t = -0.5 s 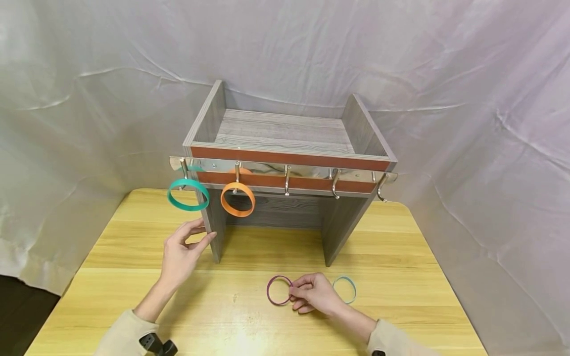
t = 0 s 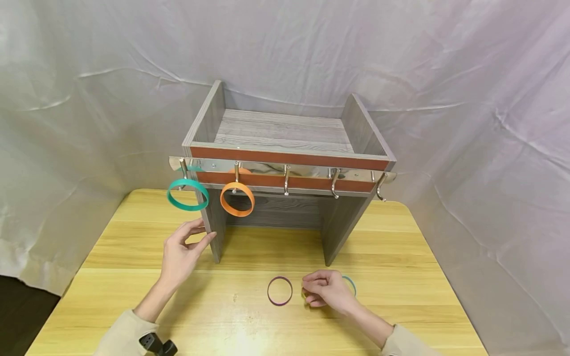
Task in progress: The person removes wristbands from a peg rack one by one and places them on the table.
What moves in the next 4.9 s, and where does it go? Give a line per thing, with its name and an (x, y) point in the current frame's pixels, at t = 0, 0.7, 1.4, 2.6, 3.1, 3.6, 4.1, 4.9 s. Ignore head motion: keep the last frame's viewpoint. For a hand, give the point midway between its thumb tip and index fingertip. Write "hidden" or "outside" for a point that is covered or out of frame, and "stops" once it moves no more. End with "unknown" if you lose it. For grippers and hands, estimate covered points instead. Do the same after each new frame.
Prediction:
right hand: (305, 283) (327, 265) (354, 243) (358, 225) stops

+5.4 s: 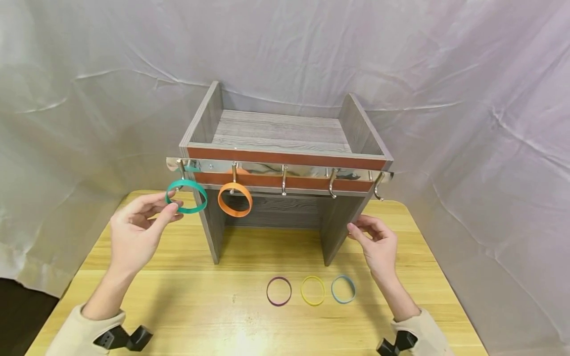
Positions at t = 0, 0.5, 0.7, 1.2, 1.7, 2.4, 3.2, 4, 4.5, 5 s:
teal green wristband: (186, 197) (184, 196) (182, 196) (176, 196) (174, 205) (189, 227) (211, 251) (233, 271) (241, 281) (246, 286)
left hand: (177, 203) (173, 201) (169, 199) (163, 197) (162, 207) (177, 228) (201, 252) (225, 271) (235, 279) (240, 281)

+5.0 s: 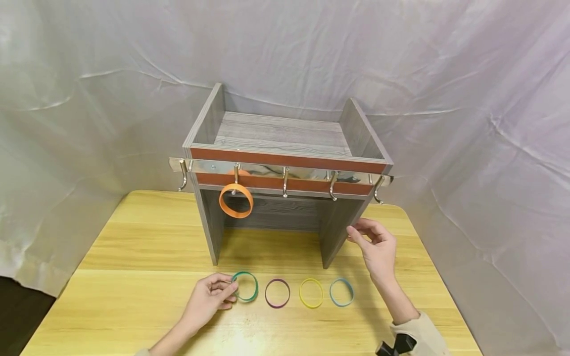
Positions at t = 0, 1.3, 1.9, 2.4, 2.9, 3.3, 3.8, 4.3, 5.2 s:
left hand: (239, 283) (243, 289) (236, 291) (222, 274) (215, 259) (208, 241) (211, 224) (211, 209) (225, 203)

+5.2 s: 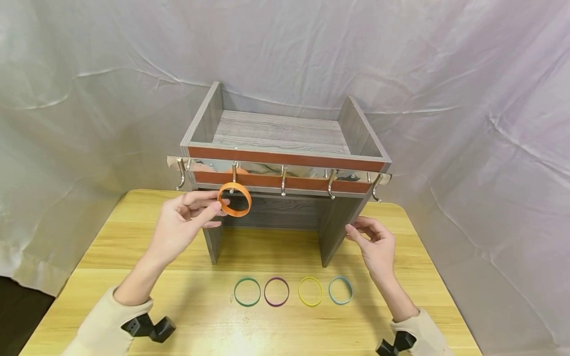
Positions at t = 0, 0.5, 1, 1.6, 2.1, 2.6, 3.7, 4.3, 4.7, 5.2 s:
orange wristband: (234, 200) (234, 200) (232, 202) (230, 202) (226, 211) (216, 229) (214, 253) (214, 267) (216, 276) (215, 285)
left hand: (224, 202) (226, 204) (221, 202) (218, 200) (215, 209) (204, 229) (205, 252) (206, 264) (207, 273) (207, 281)

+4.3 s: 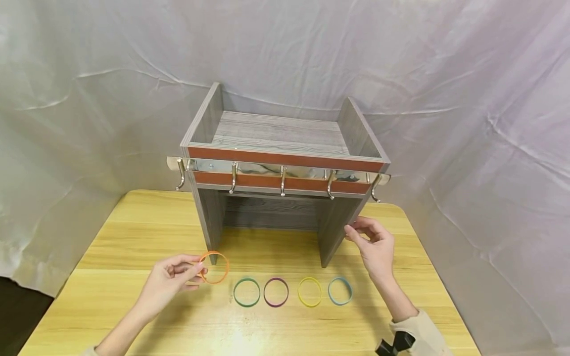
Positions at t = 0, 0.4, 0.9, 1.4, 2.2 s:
orange wristband: (214, 267) (215, 277) (215, 286) (218, 292) (217, 293)
left hand: (205, 264) (207, 273) (207, 281) (210, 286) (211, 290)

